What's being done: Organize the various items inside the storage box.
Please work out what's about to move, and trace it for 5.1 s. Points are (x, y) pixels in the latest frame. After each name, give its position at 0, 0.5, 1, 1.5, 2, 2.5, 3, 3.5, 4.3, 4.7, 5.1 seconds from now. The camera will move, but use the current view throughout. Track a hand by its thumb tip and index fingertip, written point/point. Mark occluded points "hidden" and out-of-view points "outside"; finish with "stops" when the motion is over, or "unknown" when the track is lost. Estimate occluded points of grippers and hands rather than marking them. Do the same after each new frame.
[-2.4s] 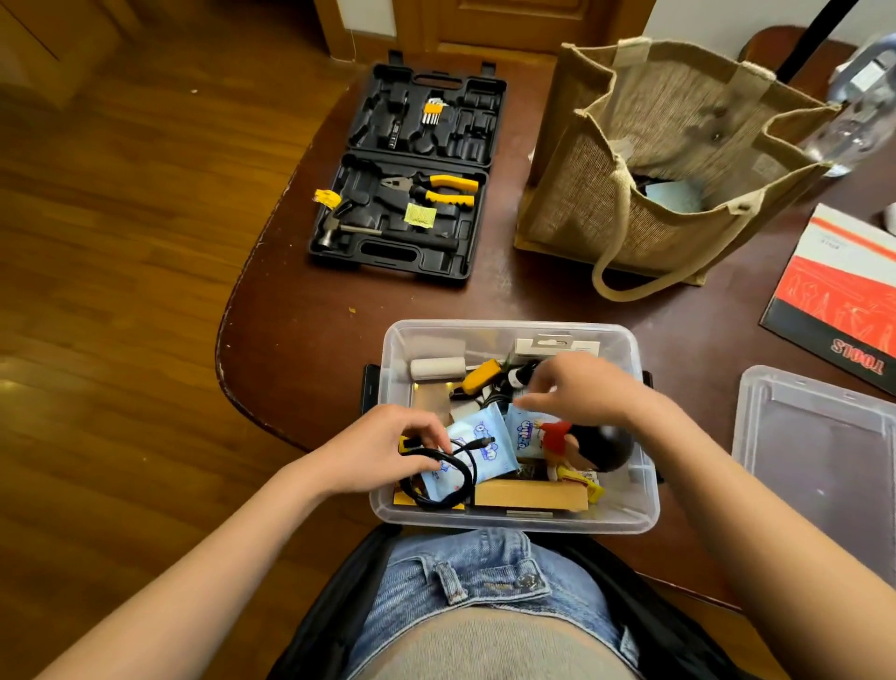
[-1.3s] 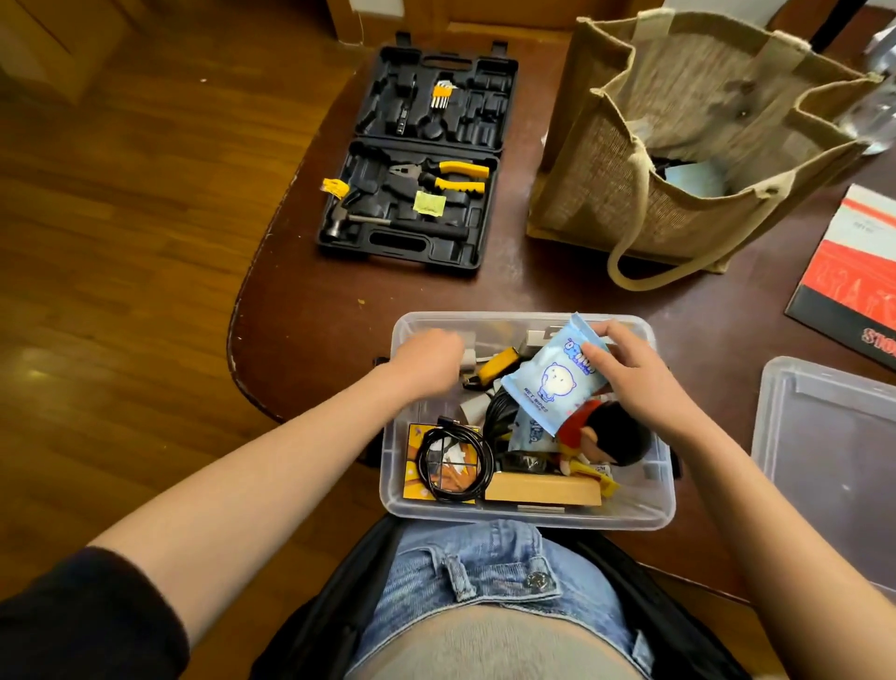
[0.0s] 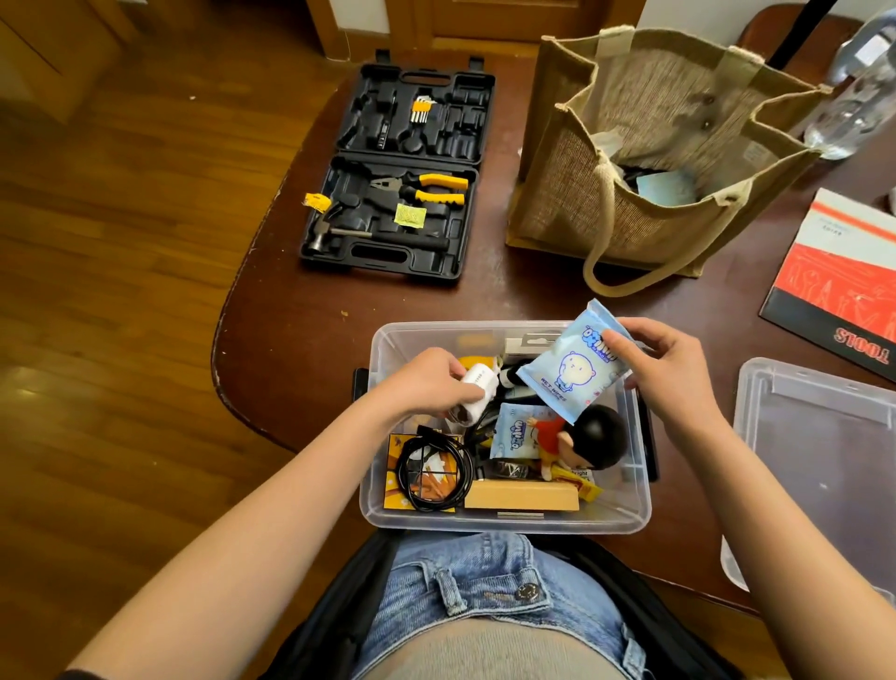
coiled black cable: (434, 470) (434, 470) (434, 470) (434, 470) (434, 470) (434, 470) (434, 470) (434, 470) (434, 470) (431, 433) (497, 437)
light blue wipes packet: (578, 363) (578, 359) (564, 364) (490, 373) (434, 373) (423, 367) (430, 377) (441, 382) (418, 407) stops
light blue wipes packet: (519, 430) (519, 430) (519, 430) (515, 423) (512, 417) (512, 415) (517, 403) (506, 368) (462, 356) (393, 348) (390, 352)
white power bank with strap: (476, 388) (506, 435) (520, 455) (500, 447) stops
left hand: (479, 392)/(471, 395) (501, 444)/(506, 424) (511, 451)/(510, 439) (470, 389)/(486, 355) (430, 366)/(428, 344) (414, 376)/(410, 347) (424, 395)/(410, 370) (414, 385)/(418, 377) (438, 330)/(461, 329) (390, 327)/(389, 321) (384, 331)/(384, 320)
right hand: (605, 329)/(602, 319) (604, 323)/(601, 314) (585, 329)/(577, 321) (496, 339)/(491, 333) (513, 397)/(518, 403) (533, 395)/(533, 400) (540, 381)/(543, 384) (534, 337)/(541, 340) (502, 328)/(511, 333) (432, 448)/(437, 425) (500, 406)/(508, 416)

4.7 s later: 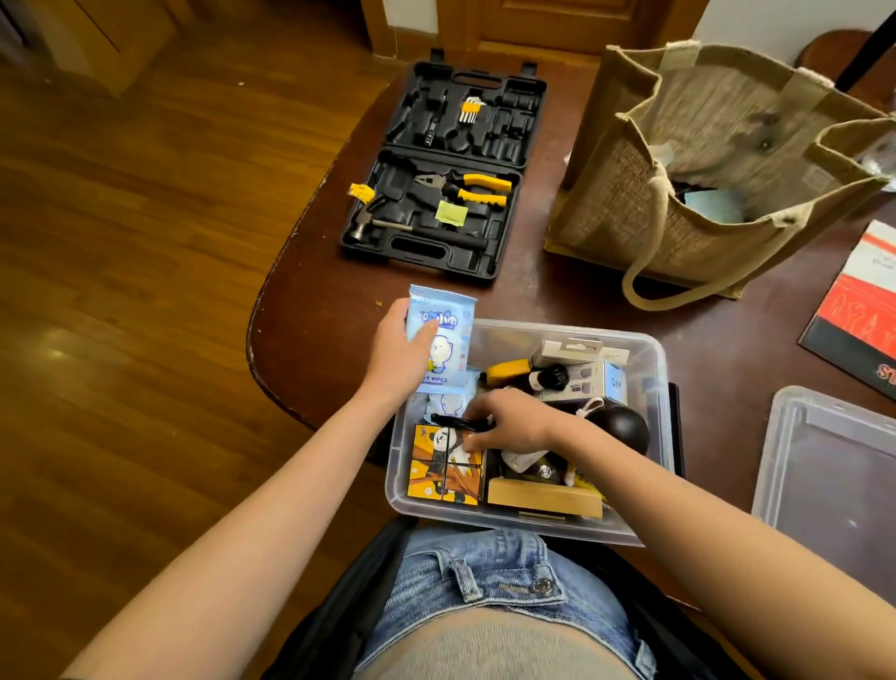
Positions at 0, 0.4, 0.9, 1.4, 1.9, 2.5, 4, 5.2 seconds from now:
coiled black cable: (469, 425) (534, 436) (528, 450) stops
light blue wipes packet: (440, 338) (436, 342) (461, 368) (449, 385) (449, 385) (431, 386) (460, 366) (450, 406)
black-haired cartoon boy figurine: (613, 432) (613, 432) (613, 432) (613, 432) (613, 432) (613, 432) (613, 432) (634, 421)
left hand: (431, 320)/(431, 314) (425, 322)/(426, 312) (448, 343)/(449, 325) (411, 353)/(415, 328) (410, 354)/(421, 341) (413, 354)/(427, 348) (465, 406)/(476, 396) (513, 403)/(521, 396)
right hand: (459, 442)/(465, 421) (533, 407)/(540, 418) (478, 358)/(480, 373) (467, 373)/(476, 386) (481, 396)/(487, 380) (437, 411)/(438, 366) (486, 401)/(489, 400) (600, 399)/(596, 395)

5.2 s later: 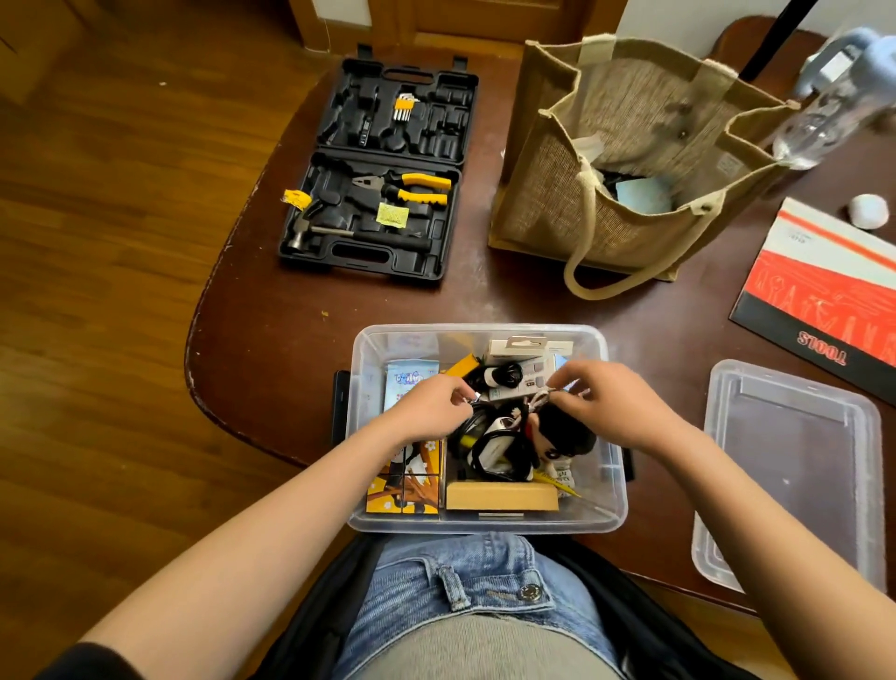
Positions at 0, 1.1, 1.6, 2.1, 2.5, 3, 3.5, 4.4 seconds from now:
black-haired cartoon boy figurine: (559, 429) (469, 344) (400, 377) (405, 377) (407, 375) (410, 377) (412, 375) (403, 376)
left hand: (466, 404)/(474, 396) (399, 398)/(419, 386) (381, 355)/(397, 345) (412, 381)/(409, 336) (412, 384)/(403, 343) (409, 390)/(412, 332) (421, 384)/(419, 332) (459, 397)/(467, 386)
right hand: (547, 394)/(544, 390) (451, 360)/(464, 308) (388, 407)/(398, 357) (420, 370)/(421, 376) (427, 374)/(419, 361) (445, 414)/(428, 418) (446, 430)/(427, 422) (499, 418)/(486, 410)

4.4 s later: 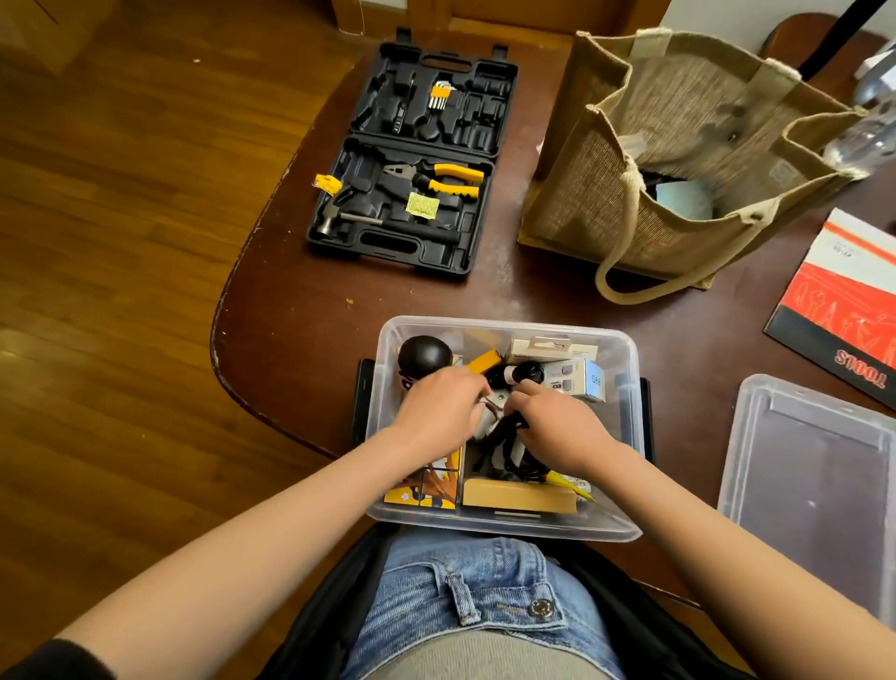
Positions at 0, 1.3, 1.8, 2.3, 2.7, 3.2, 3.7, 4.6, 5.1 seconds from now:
coiled black cable: (515, 449) (543, 446) (537, 446) stops
small white and blue Q88 box: (574, 379) (552, 379) (545, 378) (545, 375) (546, 375) (539, 376) (548, 377) stops
white handheld mini fan: (489, 415) (489, 417) (497, 408) (503, 399) (501, 400) (495, 406) (439, 405) (409, 385) (461, 381)
yellow and black utility knife: (483, 363) (483, 363) (483, 363) (483, 363) (483, 363) (483, 363) hidden hidden (592, 482)
black cable bundle with white band: (518, 374) (518, 374) (518, 374) (518, 374) (518, 374) hidden hidden (458, 416) hidden
left hand: (483, 395)/(491, 384) (556, 468)/(539, 477) (487, 395)/(493, 397) (473, 416)/(471, 412) (474, 421)/(466, 408) (491, 389)/(468, 391) (434, 387)/(419, 392) (401, 367)/(395, 370) (467, 366)/(448, 371)
right hand: (521, 418)/(508, 409) (590, 388)/(591, 372) (544, 392)/(539, 347) (537, 388)/(534, 342) (555, 388)/(538, 342) (553, 395)/(539, 357) (482, 382)/(468, 356) (479, 406)/(461, 388) (547, 449)/(547, 432)

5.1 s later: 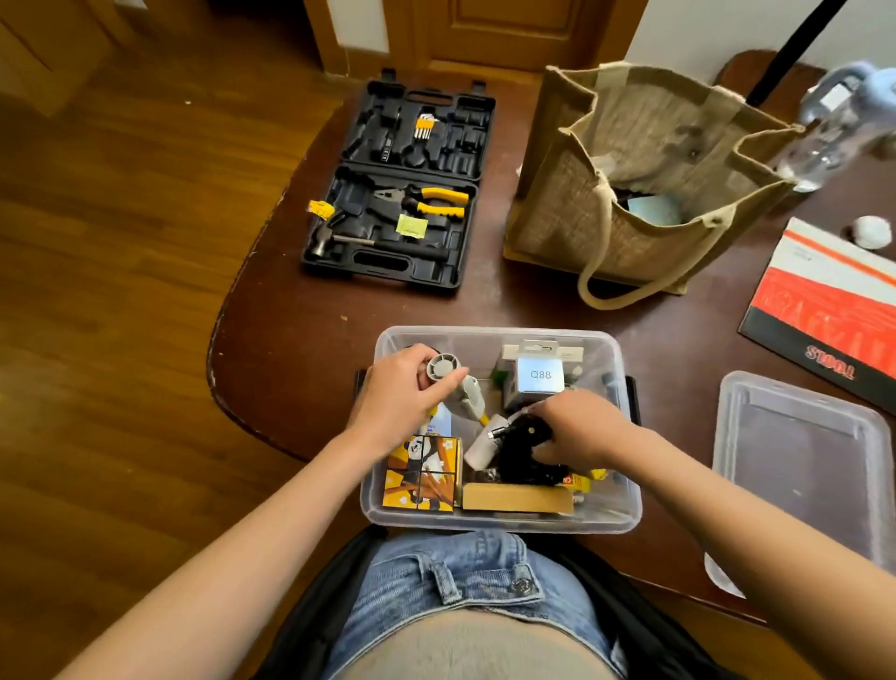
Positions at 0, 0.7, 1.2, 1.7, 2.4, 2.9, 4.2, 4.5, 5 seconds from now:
white power bank with strap: (486, 443) (486, 443) (486, 443) (486, 443) (482, 441) (475, 406) stops
white handheld mini fan: (456, 381) (478, 360) (486, 367) (483, 371) stops
yellow and black utility knife: (587, 477) (608, 479) (602, 467) stops
left hand: (462, 367)/(444, 374) (497, 353)/(461, 356) (501, 363)/(467, 363) (483, 370)/(471, 349) (489, 370)/(480, 342) (465, 403)/(484, 379) (474, 394)/(472, 388) stops
right hand: (542, 447)/(541, 432) (574, 414)/(572, 412) (552, 413)/(565, 424) (541, 397)/(559, 419) (516, 410)/(517, 421) (493, 395)/(485, 392) (536, 391)/(517, 380) (543, 402)/(522, 364) (529, 391)/(485, 372)

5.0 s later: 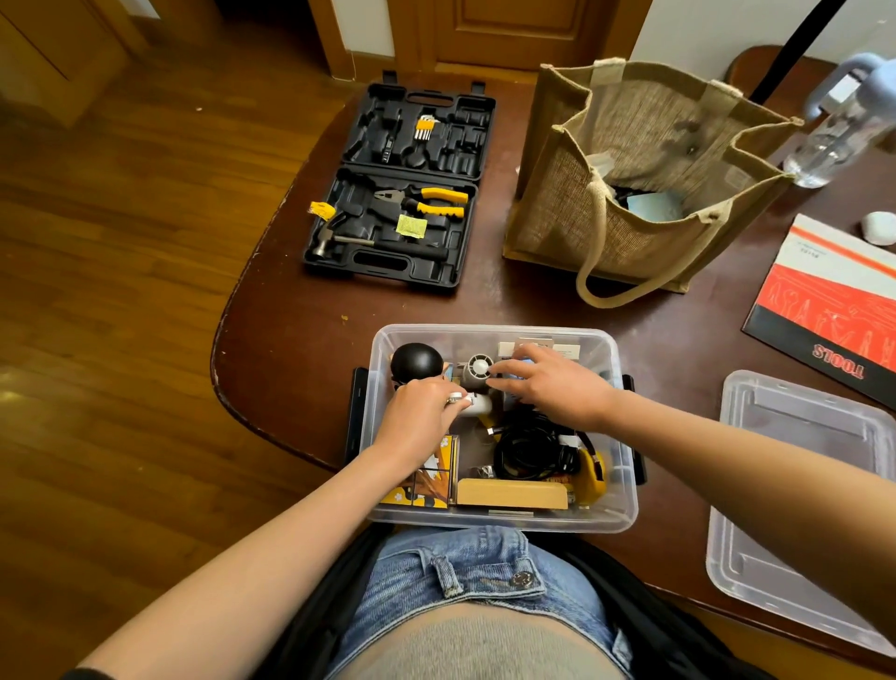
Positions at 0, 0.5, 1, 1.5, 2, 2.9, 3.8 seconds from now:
left hand: (469, 395)/(468, 386) (451, 395)/(451, 386) (449, 398)/(451, 400) (444, 402)/(451, 389) (459, 420)/(464, 396) (456, 425)/(457, 403) (461, 425)/(463, 397)
right hand: (525, 389)/(481, 370) (514, 406)/(498, 378) (467, 426)/(477, 398) (487, 404)/(480, 386) (478, 402)/(477, 393) (479, 434)/(480, 416) (477, 444)/(486, 425)

